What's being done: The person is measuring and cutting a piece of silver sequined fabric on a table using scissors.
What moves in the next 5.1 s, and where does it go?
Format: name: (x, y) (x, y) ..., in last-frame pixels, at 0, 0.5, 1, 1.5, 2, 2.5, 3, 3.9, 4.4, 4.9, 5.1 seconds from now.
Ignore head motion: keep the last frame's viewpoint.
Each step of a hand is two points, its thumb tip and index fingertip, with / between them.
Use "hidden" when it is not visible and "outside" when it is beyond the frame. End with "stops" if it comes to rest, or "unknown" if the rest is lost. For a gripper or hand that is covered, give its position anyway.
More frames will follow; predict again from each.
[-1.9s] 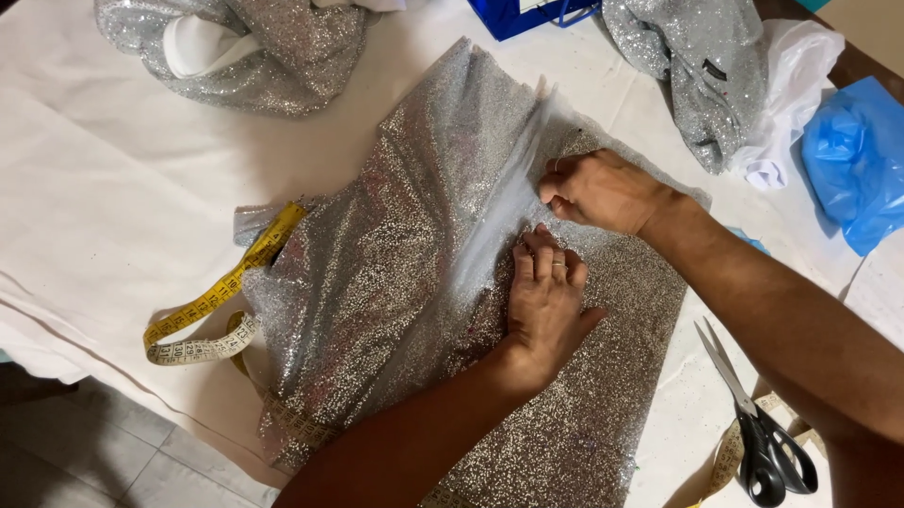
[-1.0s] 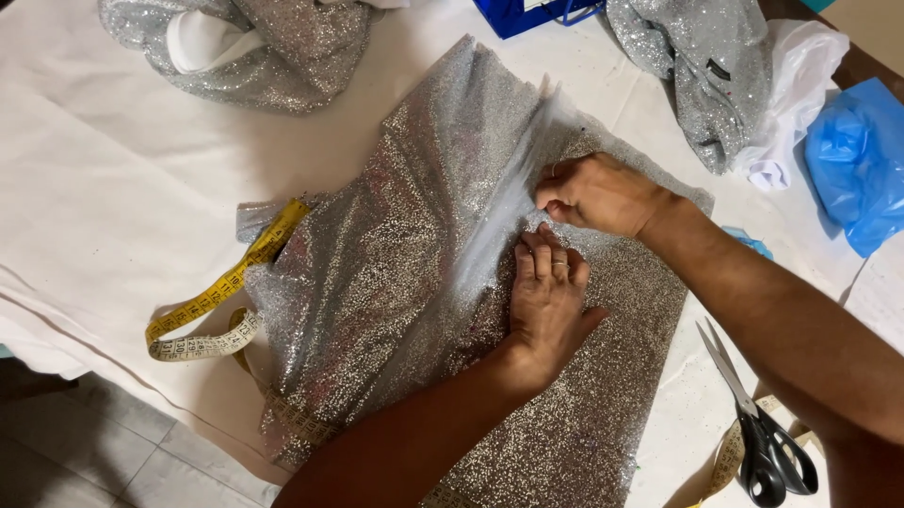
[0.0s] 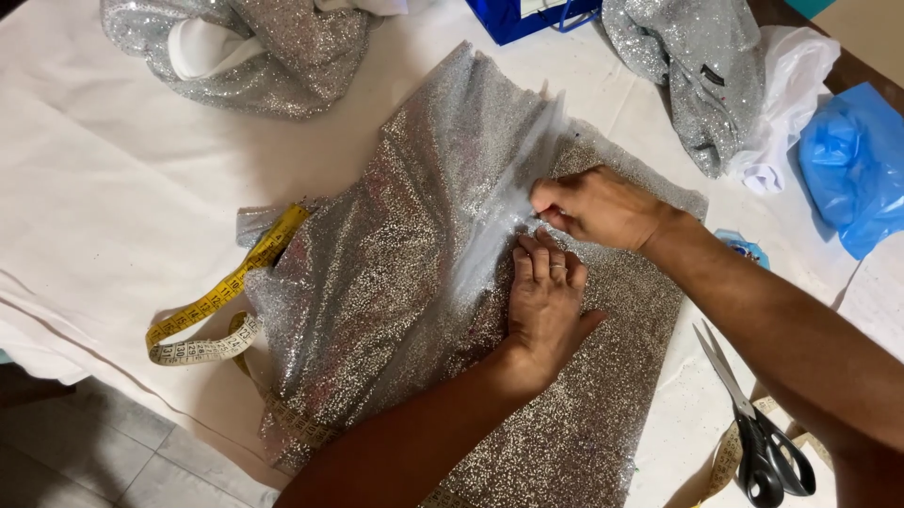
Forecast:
pink-headed sewing pin: hidden hidden hidden hidden hidden hidden hidden hidden (808, 242) (584, 158) (574, 161)
left hand: (605, 316)/(560, 260) (604, 316)/(560, 259) (606, 315)/(560, 258) (607, 311)/(559, 257) (603, 318)/(553, 256) (614, 319)/(559, 244) (614, 285)/(566, 235) (663, 257)/(614, 204) (662, 254)/(609, 186) (662, 254)/(597, 198) (655, 257)/(594, 199)
right hand: (553, 219)/(542, 209) (550, 213)/(546, 194) (544, 218)/(549, 197) (546, 208)/(548, 191) (549, 208)/(542, 196) (574, 197)/(554, 172) (619, 187)/(604, 166) (746, 276)/(750, 271) (816, 250)/(806, 247) (611, 160)/(601, 160) (595, 170)/(578, 167)

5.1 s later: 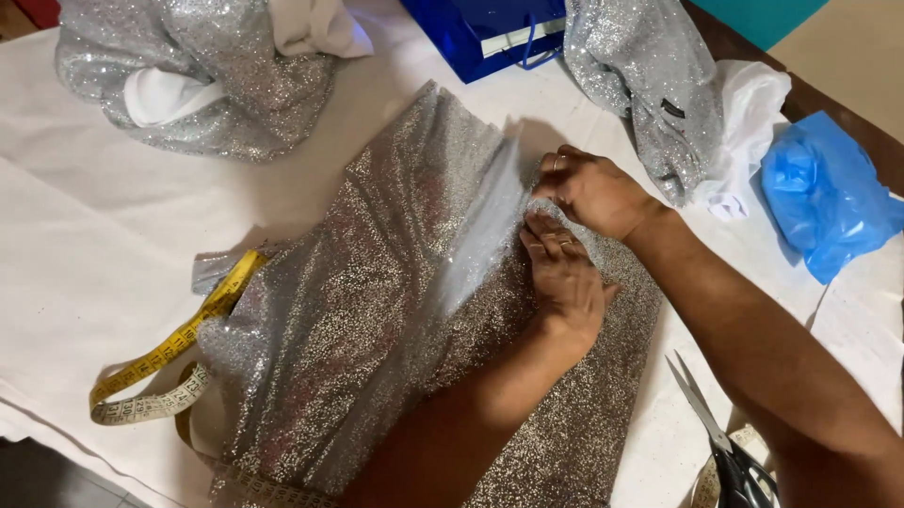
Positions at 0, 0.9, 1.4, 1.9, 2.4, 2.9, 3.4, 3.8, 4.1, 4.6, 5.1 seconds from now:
silver sequined fabric piece: (429, 315) (430, 316) (433, 316) (432, 317) (431, 316) (431, 316) (424, 318) (428, 321) (455, 322) (457, 306) (457, 310)
left hand: (618, 289)/(556, 232) (611, 288)/(556, 235) (609, 290)/(560, 237) (607, 288)/(560, 237) (607, 288)/(559, 238) (606, 288)/(559, 237) (612, 285)/(560, 230) (612, 253)/(570, 213) (576, 196)/(561, 164) (528, 193)/(519, 155) (540, 193)/(526, 159)
right hand: (556, 203)/(540, 201) (547, 204)/(532, 203) (543, 201)/(538, 205) (544, 203)/(527, 205) (539, 210)/(521, 211) (534, 205)/(528, 191) (562, 196)/(535, 176) (598, 178)/(585, 164) (577, 181)/(568, 166) (557, 175)/(556, 173) (552, 176)/(557, 173)

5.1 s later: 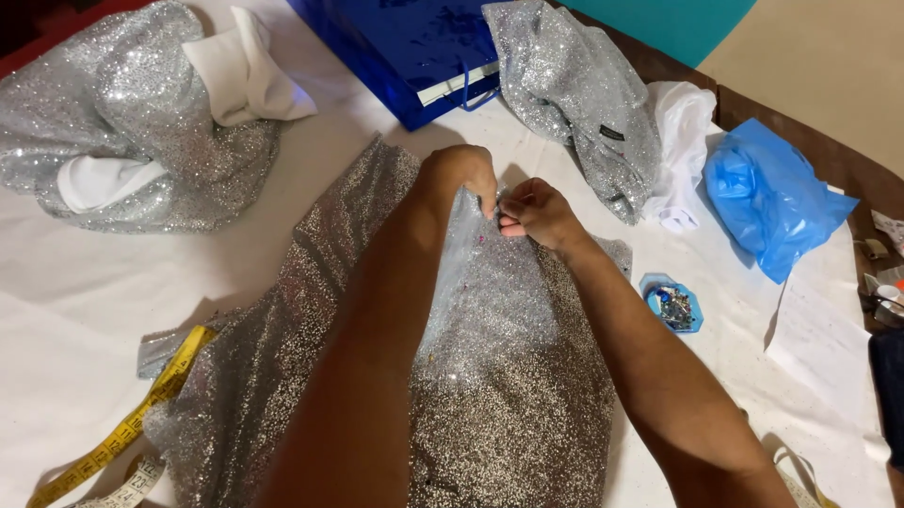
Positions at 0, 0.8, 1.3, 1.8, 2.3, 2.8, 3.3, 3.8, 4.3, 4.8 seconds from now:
silver sequined fabric piece: (424, 346) (424, 346) (424, 347) (422, 345) (423, 348) (425, 347) (423, 346) (419, 348) (426, 375) (426, 375)
left hand: (491, 221)/(475, 189) (488, 217)/(474, 190) (484, 219)/(474, 193) (487, 216)/(476, 188) (481, 229)/(469, 207) (484, 228)/(468, 205) (479, 218)/(471, 203) (462, 154)/(468, 154) (381, 423)/(383, 400) outside
right hand: (500, 205)/(506, 200) (491, 207)/(499, 203) (510, 202)/(507, 202) (503, 208)/(503, 206) (505, 203)/(500, 202) (502, 205)/(501, 203) (500, 218)/(497, 208) (492, 243)/(489, 219) (733, 425)/(683, 364) outside/(749, 473)

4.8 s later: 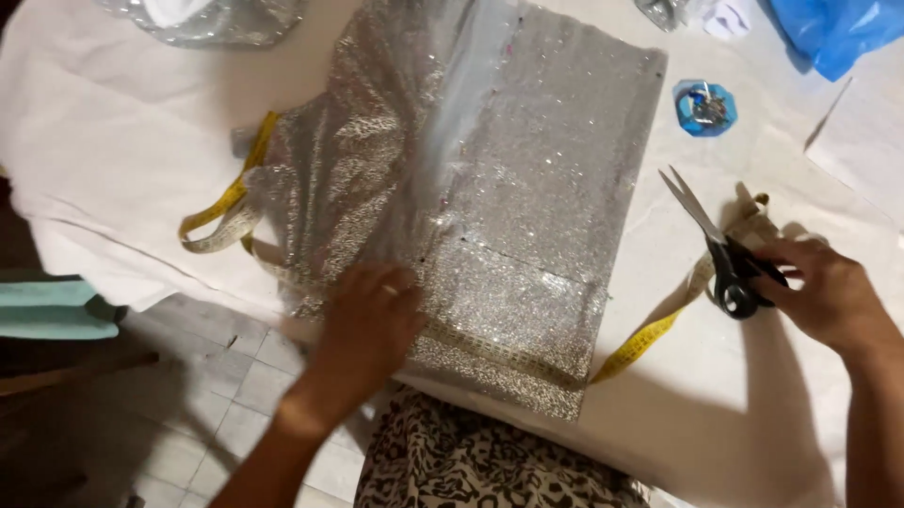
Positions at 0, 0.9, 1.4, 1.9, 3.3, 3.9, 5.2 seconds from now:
black-handled scissors: (725, 254) (733, 271) (764, 271) (593, 276) (492, 255) (490, 255) (742, 413)
left hand: (416, 312)/(418, 294) (450, 296)/(432, 251) (442, 289)/(427, 249) (443, 287)/(423, 248) (435, 281)/(416, 241) (435, 283)/(416, 243) (457, 320)/(438, 281)
right hand: (759, 284)/(754, 257) (751, 323)/(760, 279) (798, 273)/(760, 271) (628, 295)/(597, 288) (506, 278)/(520, 287) (497, 278)/(523, 287) (768, 489)/(728, 463)

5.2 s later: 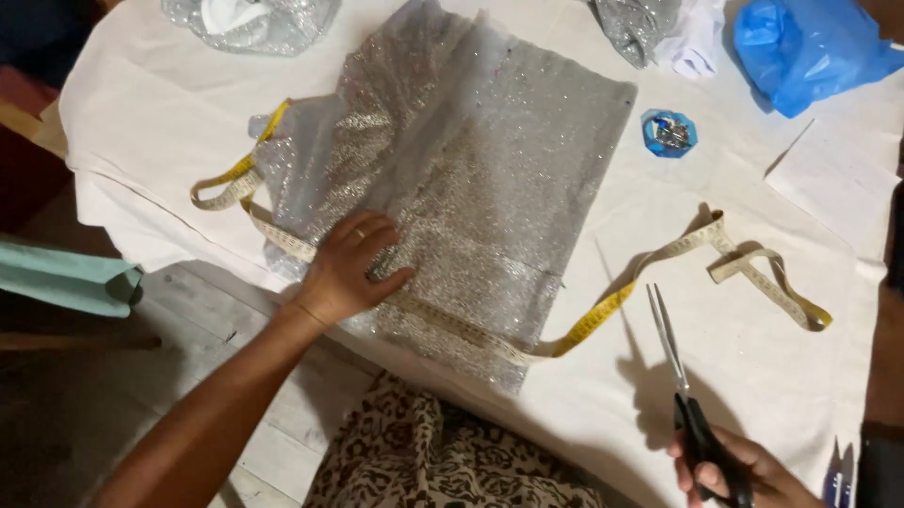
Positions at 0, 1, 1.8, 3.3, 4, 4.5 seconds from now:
black-handled scissors: (685, 402) (698, 356) (711, 292) hidden (566, 255) (640, 270)
small silver fabric scrap: (260, 126) (260, 126) (260, 126) (284, 117) (216, 73) (216, 76)
left hand: (413, 272)/(400, 237) (386, 268)/(394, 233) (327, 244)/(337, 239) (268, 103)/(272, 74) (213, 58)/(192, 36) (390, 220)/(402, 233)
right hand: (699, 472)/(668, 451) (652, 403)/(657, 415) (651, 350)/(647, 360) unknown

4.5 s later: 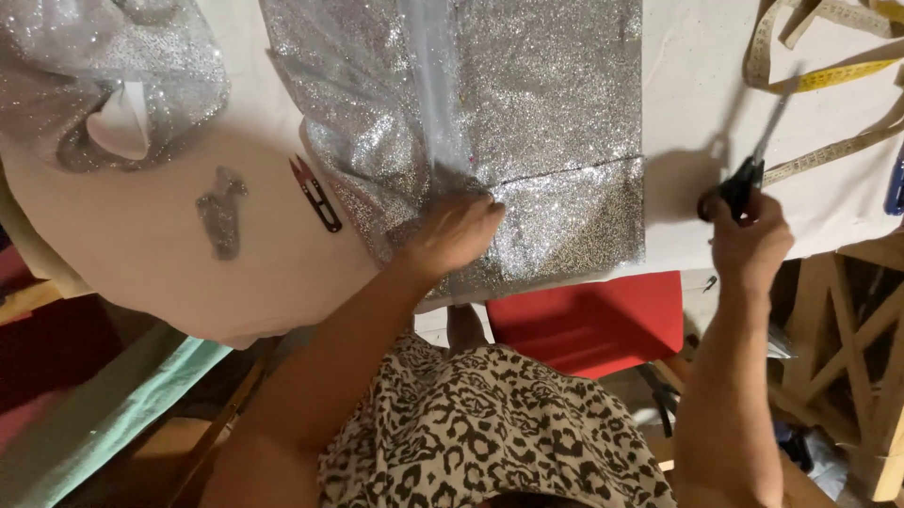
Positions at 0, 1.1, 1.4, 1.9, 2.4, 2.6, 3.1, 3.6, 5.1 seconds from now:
silver sequined fabric piece: (463, 127) (463, 127) (463, 127) (463, 127) (463, 127) (463, 127) (470, 106) (473, 98) (461, 105)
black-handled scissors: (750, 169) (760, 149) (760, 149) (760, 149) (760, 149) (760, 149) (760, 149) (760, 149) (638, 186)
dark-headed sewing pin: hidden (491, 263) (490, 261) (494, 256) (658, 169) (729, 96) (710, 102) stops
left hand: (479, 221)/(493, 222) (494, 199)/(477, 215) (456, 227)/(457, 234) (493, 326)/(482, 325) (496, 318)/(490, 303) (539, 271)/(536, 260) (694, 166)/(707, 153) (553, 272)/(541, 254) (446, 299)/(436, 317)
right hand: (715, 207)/(738, 201) (481, 267)/(490, 263) (482, 262)/(492, 261) (483, 257)/(491, 257) (681, 150)/(678, 148) (730, 102)/(740, 95) (724, 211)/(733, 207) (596, 257)/(608, 248) (680, 249)/(680, 244)

